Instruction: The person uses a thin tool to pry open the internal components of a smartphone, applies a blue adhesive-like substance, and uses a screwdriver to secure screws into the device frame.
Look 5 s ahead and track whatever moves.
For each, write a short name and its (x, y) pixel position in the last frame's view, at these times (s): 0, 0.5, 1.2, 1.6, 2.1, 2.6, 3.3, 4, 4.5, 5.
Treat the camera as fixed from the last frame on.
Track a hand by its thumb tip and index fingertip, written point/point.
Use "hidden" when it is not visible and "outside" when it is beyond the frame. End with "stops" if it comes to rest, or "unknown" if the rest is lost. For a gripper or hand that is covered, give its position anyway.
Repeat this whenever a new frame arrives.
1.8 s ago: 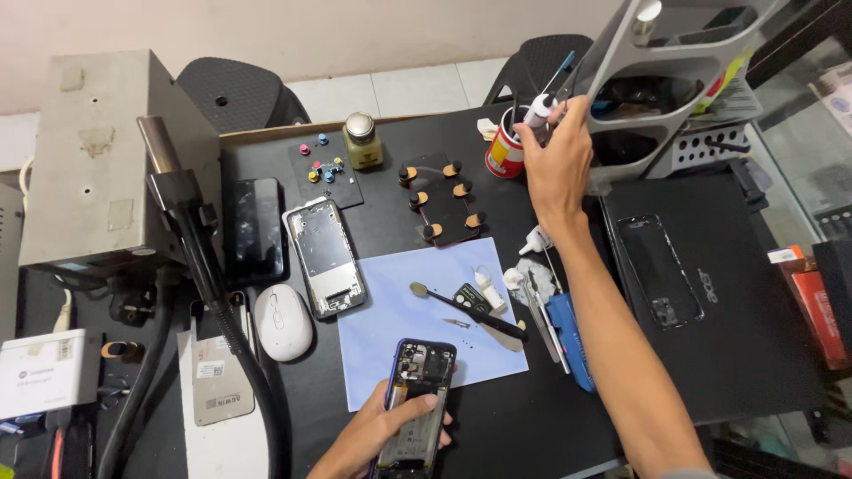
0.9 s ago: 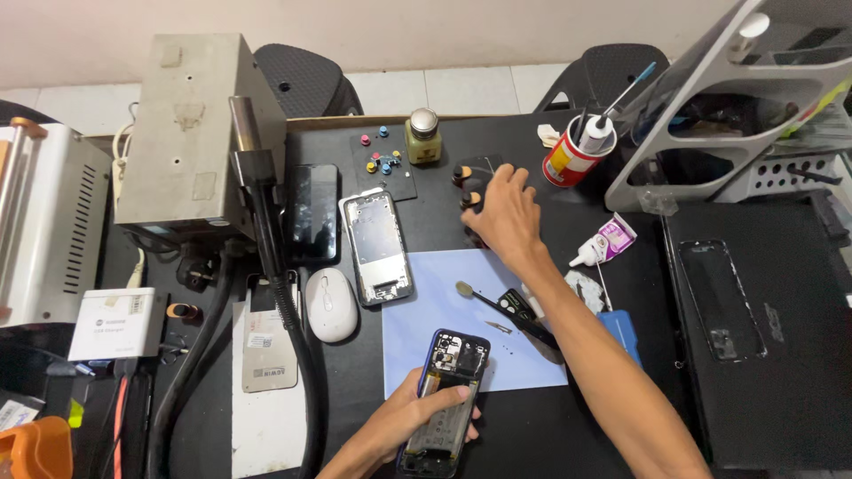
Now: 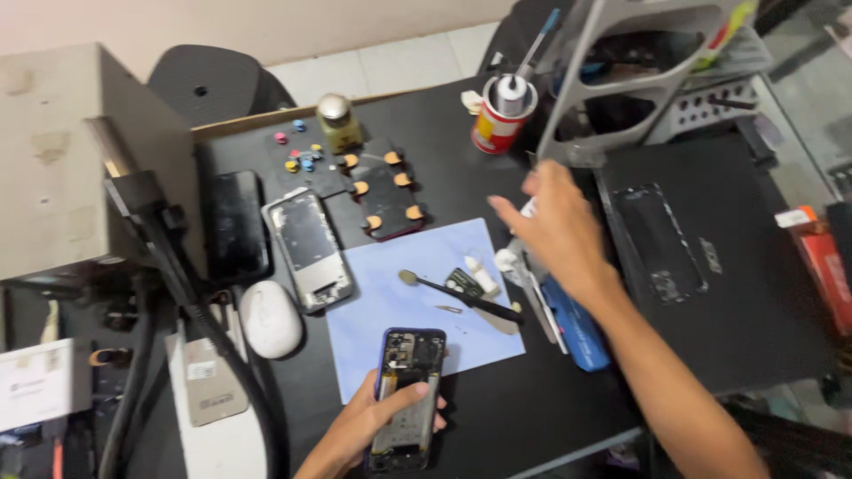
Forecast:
opened blue smartphone: (406, 399) (407, 380) (394, 383) (391, 384) (383, 373) (369, 362) (375, 379) (386, 383) stops
small precision screwdriver: hidden (682, 251) hidden hidden hidden (464, 231) (420, 349) (417, 359) stops
transparent phone back cover: (659, 245) (640, 252) (445, 187) (443, 176) stops
left hand: (422, 386)/(427, 375) (421, 364)/(436, 337) (407, 366)/(427, 335) (406, 368)/(425, 345) (394, 355)/(414, 330) (377, 350)/(393, 313) (384, 364)/(404, 339) (402, 367)/(405, 343) stops
right hand: (497, 205)/(536, 186) (620, 274)/(676, 260) (431, 213)/(475, 182) (420, 177)/(464, 168) (449, 189)/(460, 191) (467, 240)/(460, 219) (411, 370)/(406, 339) (418, 361)/(431, 349) (417, 362)/(436, 343) (414, 378)/(425, 350)

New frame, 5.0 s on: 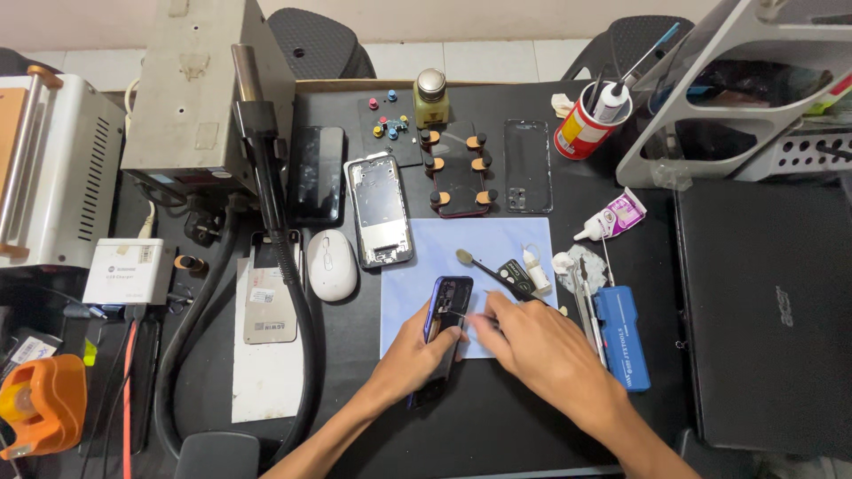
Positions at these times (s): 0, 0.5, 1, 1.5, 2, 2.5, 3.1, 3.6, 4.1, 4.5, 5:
opened blue smartphone: (439, 341) (441, 338) (434, 337) (432, 340) (429, 336) (421, 329) (429, 332) stops
small precision screwdriver: (482, 321) (486, 323) (481, 321) (539, 192) (537, 167) (502, 289) (499, 295) (495, 299) (493, 304) stops
left hand: (457, 331)/(464, 308) (457, 330)/(462, 305) (451, 327)/(457, 313) (446, 325)/(453, 310) (442, 320)/(450, 313) (434, 315)/(451, 319) (443, 316)/(453, 315) (451, 326)/(455, 309) stops
right hand: (475, 331)/(490, 310) (467, 336)/(484, 289) (471, 333)/(480, 310) (531, 187)/(545, 188) (539, 179)/(544, 162) (483, 297)/(491, 283) (484, 307)/(490, 286) (498, 294)/(507, 297) (485, 315)/(496, 286) (486, 310)/(507, 296) (483, 322)/(505, 283)

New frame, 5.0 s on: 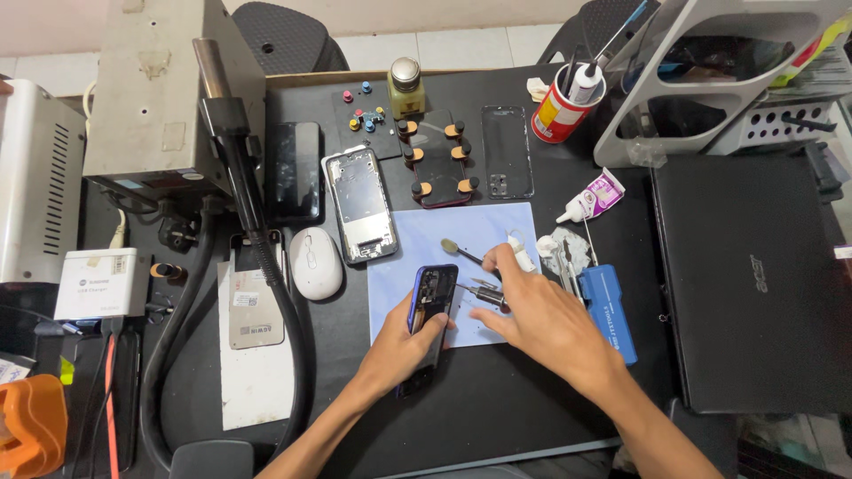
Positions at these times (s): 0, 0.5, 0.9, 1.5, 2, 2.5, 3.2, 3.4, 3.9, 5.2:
small precision screwdriver: (490, 295) (485, 292) (486, 299) (515, 159) (520, 189) (446, 315) (454, 313) (458, 316) (459, 323) (520, 184)
right hand: (477, 310)/(496, 271) (478, 290)/(502, 291) (475, 305)/(489, 288) (515, 166)/(518, 164) (521, 213)/(515, 175) (436, 328)/(435, 298) (459, 316)/(461, 296) (453, 330)/(470, 307) (442, 341)/(468, 292) (516, 182)/(523, 184)

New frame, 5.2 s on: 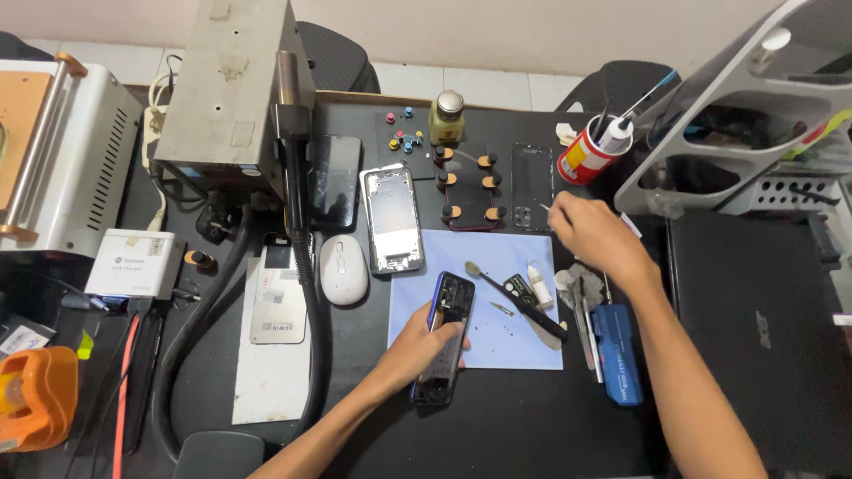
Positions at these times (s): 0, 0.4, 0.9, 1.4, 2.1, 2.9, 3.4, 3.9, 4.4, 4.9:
opened blue smartphone: (443, 339) (443, 336) (452, 341) (453, 348) (454, 356) stops
small precision screwdriver: (555, 214) (548, 186) (515, 308) (511, 301) (521, 308) (517, 316) (508, 313) (523, 312) (500, 309) (506, 311)
left hand: (458, 324)/(461, 317) (458, 327)/(464, 314) (467, 333)/(475, 320) (472, 341)/(478, 321) (471, 347)/(472, 305) (474, 348)/(480, 314) (472, 349)/(478, 311) (471, 349)/(477, 311) (470, 346)/(479, 311) (470, 348)/(480, 317)
right hand: (552, 212)/(557, 215) (551, 193)/(555, 196) (507, 325)/(505, 294) (498, 313)/(500, 288) (502, 306)/(527, 317) (502, 325)/(523, 294) (500, 316)/(518, 308) (507, 317)/(523, 301) (485, 316)/(499, 299) (488, 316)/(501, 303)

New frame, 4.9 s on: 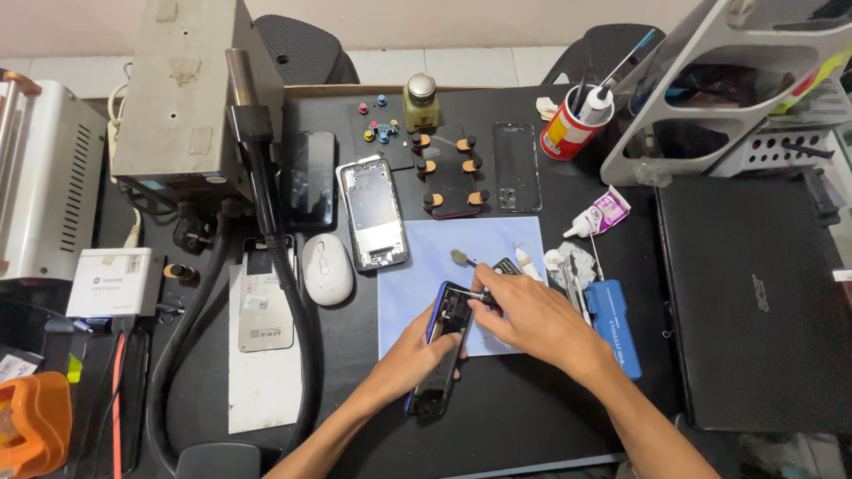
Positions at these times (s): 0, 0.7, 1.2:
right hand: (471, 306)/(484, 291) (470, 304)/(484, 290) (516, 255)/(516, 252)

